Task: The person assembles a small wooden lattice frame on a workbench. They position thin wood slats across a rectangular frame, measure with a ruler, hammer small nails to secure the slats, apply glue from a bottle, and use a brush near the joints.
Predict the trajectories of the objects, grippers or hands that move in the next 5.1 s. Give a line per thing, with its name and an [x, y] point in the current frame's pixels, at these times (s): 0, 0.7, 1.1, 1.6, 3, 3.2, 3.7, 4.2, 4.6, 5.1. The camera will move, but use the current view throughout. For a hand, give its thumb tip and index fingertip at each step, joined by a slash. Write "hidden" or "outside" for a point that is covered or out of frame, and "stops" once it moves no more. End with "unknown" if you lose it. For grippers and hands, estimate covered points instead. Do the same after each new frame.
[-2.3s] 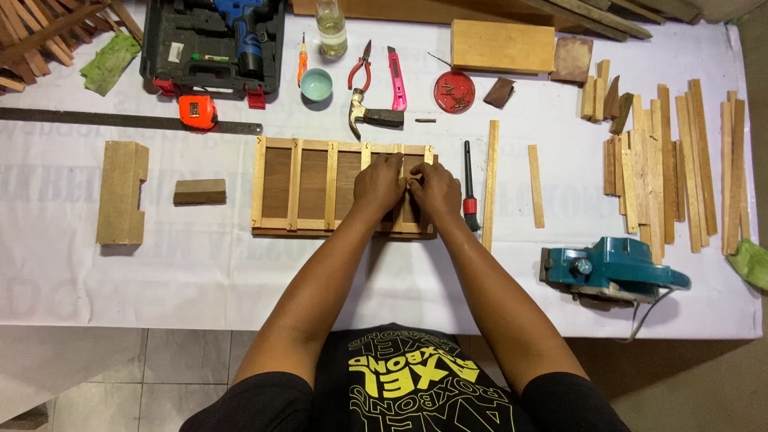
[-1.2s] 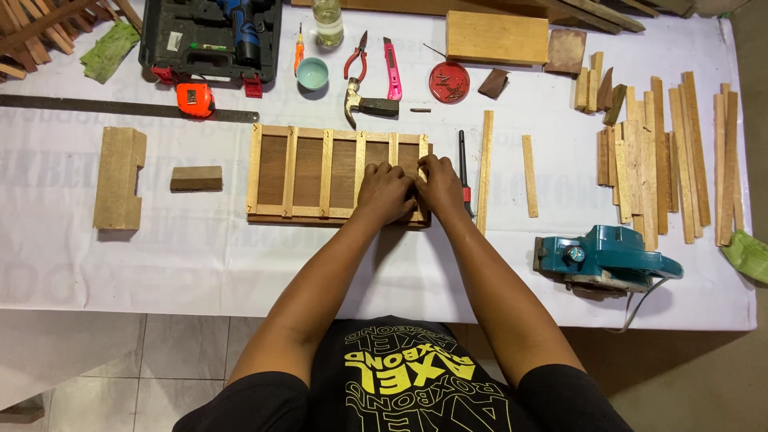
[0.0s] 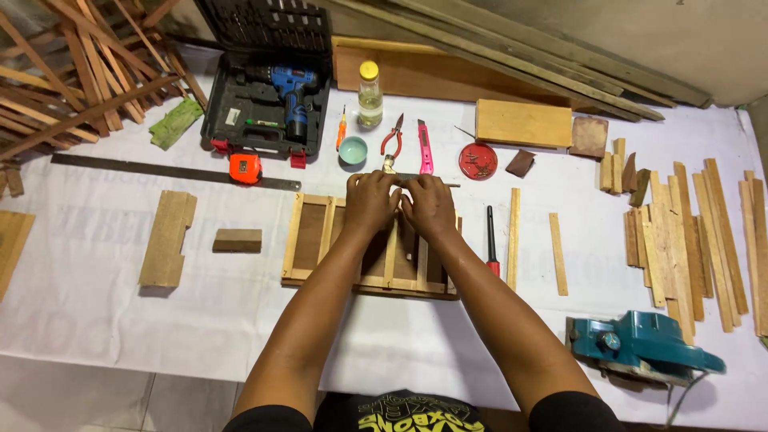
claw hammer with black grip: [400, 179] [388, 164] [402, 164] [465, 226] [475, 284] [477, 283] [484, 286] [475, 285] [475, 287] [486, 286]
left hand: [399, 191]/[397, 182] [387, 168]/[386, 153] [398, 174]/[398, 159] [458, 240]/[456, 220] [459, 298]/[453, 273] [459, 297]/[454, 272] [463, 300]/[456, 275] stops
right hand: [402, 197]/[404, 184] [390, 171]/[392, 159] [400, 173]/[406, 160] [468, 237]/[474, 223] [477, 297]/[479, 282] [478, 296]/[482, 289] [483, 299]/[486, 284] [477, 297]/[477, 284] [476, 299]/[476, 288] [483, 300]/[488, 285]

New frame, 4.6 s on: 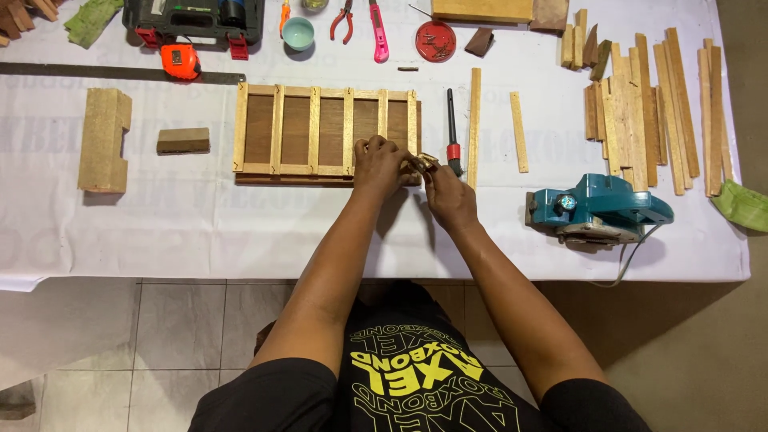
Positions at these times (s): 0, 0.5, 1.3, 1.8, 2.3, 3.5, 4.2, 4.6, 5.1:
claw hammer with black grip: [426, 164] [434, 158] [417, 141] [346, 73] [329, 49] [336, 62] stops
left hand: [413, 182]/[409, 162] [411, 185]/[410, 164] [399, 156]/[400, 141] [342, 72]/[334, 60] [324, 43]/[317, 36] [372, 153]/[364, 116] [384, 175]/[382, 138] [358, 132]/[357, 109] [370, 132]/[371, 121]
right hand: [427, 176]/[427, 165] [432, 173]/[436, 156] [419, 157]/[426, 139] [348, 85]/[351, 64] [330, 54]/[331, 37] [390, 141]/[407, 120] [395, 144]/[405, 119] [382, 130]/[389, 118] [377, 136]/[382, 120]

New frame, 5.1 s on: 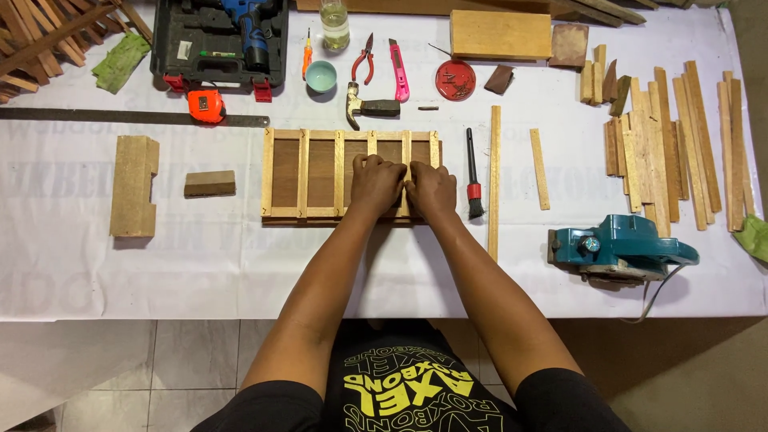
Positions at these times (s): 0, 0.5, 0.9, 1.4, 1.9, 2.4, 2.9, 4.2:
orange tape measure: [205, 106] [205, 106] [205, 106] [205, 106] [213, 113] [234, 114] [237, 102] [380, 145]
left hand: [402, 182]/[401, 171] [393, 174]/[394, 164] [319, 133]/[316, 119] [215, 129]/[206, 112] [187, 125]/[170, 96] [201, 124]/[196, 88] [206, 110]/[192, 72] [392, 151]/[387, 138]
right hand: [407, 184]/[412, 169] [401, 172]/[406, 156] [320, 130]/[320, 114] [211, 119]/[207, 100] [181, 113]/[181, 93] [192, 113]/[196, 86] [218, 92]/[220, 86] [397, 142]/[397, 146]

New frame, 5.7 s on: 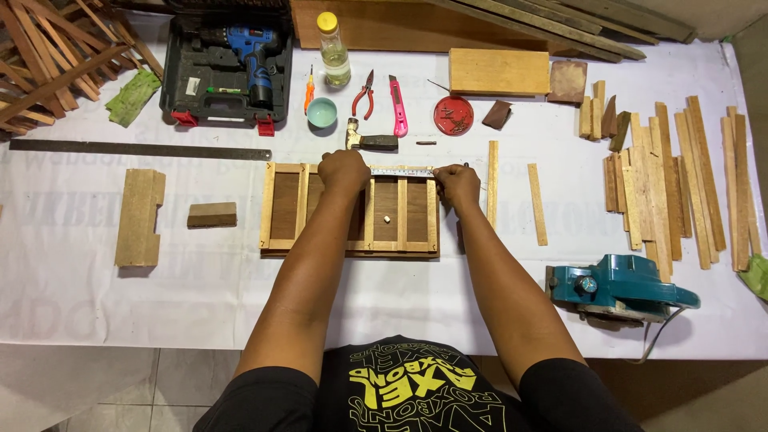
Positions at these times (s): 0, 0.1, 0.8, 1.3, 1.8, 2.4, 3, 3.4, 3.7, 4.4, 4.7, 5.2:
orange tape measure: [360, 172] [360, 172] [391, 204] [395, 244] [366, 250] [366, 253] [367, 249] [384, 245] [386, 237] [269, 195] [216, 179] [198, 165]
left hand: [359, 170]/[352, 168] [360, 171]/[352, 168] [399, 213]/[387, 208] [401, 257]/[388, 251] [357, 261]/[355, 261] [357, 262]/[355, 258] [362, 263]/[357, 263] [384, 278]/[373, 252] [384, 273]/[387, 219] [257, 227]/[247, 180] [192, 207]/[179, 160] [172, 185]/[163, 143]
right hand: [435, 170]/[436, 176] [436, 171]/[436, 176] [398, 202]/[397, 204] [404, 247]/[404, 253] [425, 257]/[426, 258] [431, 258]/[434, 258] [424, 252]/[426, 252] [384, 249]/[382, 249] [382, 235]/[379, 241] [269, 204]/[286, 173] [213, 182]/[224, 164] [193, 167]/[202, 146]

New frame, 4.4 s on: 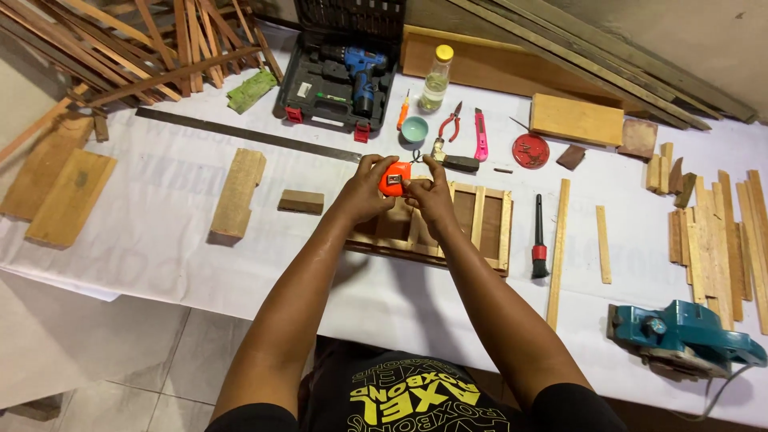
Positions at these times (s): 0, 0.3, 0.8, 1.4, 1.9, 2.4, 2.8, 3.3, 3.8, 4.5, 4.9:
orange tape measure: [395, 179] [345, 159] [323, 147] [330, 140] [327, 130] [317, 129] stops
left hand: [393, 201]/[395, 157] [332, 174]/[334, 131] [306, 155]/[309, 118] [315, 146]/[317, 113] [319, 138]/[309, 103] [375, 171]/[378, 139] [464, 227]/[469, 195] [477, 261]/[479, 242] [484, 270]/[481, 248] [488, 265]/[482, 254] [490, 266]/[483, 256]
right hand: [406, 183]/[421, 160] [350, 157]/[358, 145] [323, 144]/[332, 129] [328, 133]/[338, 125] [333, 131]/[342, 123] [382, 161]/[390, 152] [466, 205]/[469, 198] [496, 236]/[499, 226] [490, 233]/[495, 223] stops

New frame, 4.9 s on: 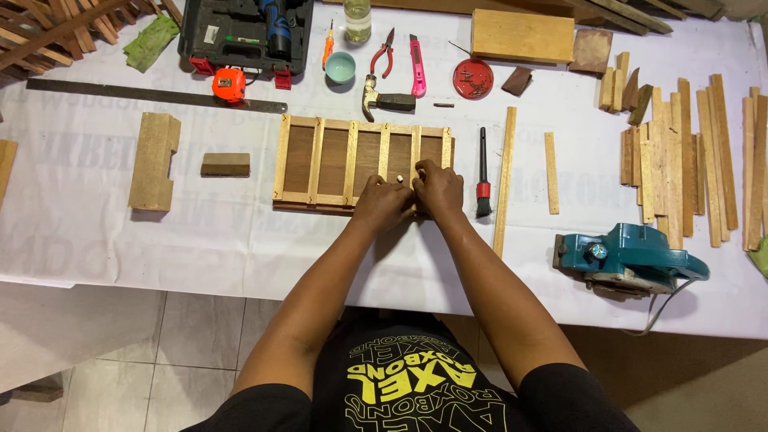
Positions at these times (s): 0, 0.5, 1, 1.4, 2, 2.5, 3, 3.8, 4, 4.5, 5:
left hand: [415, 212]/[409, 201] [411, 212]/[409, 201] [411, 212]/[410, 199] [412, 213]/[409, 200] [412, 213]/[407, 200] [412, 215]/[407, 203] [413, 215]/[407, 206] [412, 216]/[406, 204] [414, 215]/[407, 200] [413, 206]/[407, 191] [426, 188]/[428, 168]
right hand: [415, 179]/[420, 166] [415, 180]/[419, 166] [415, 180]/[420, 166] [414, 180]/[418, 167] [413, 181]/[418, 167] [414, 184]/[419, 171] [415, 184]/[419, 171] [414, 183]/[418, 170] [415, 182]/[419, 170] [419, 180]/[422, 168] [439, 178]/[443, 169]

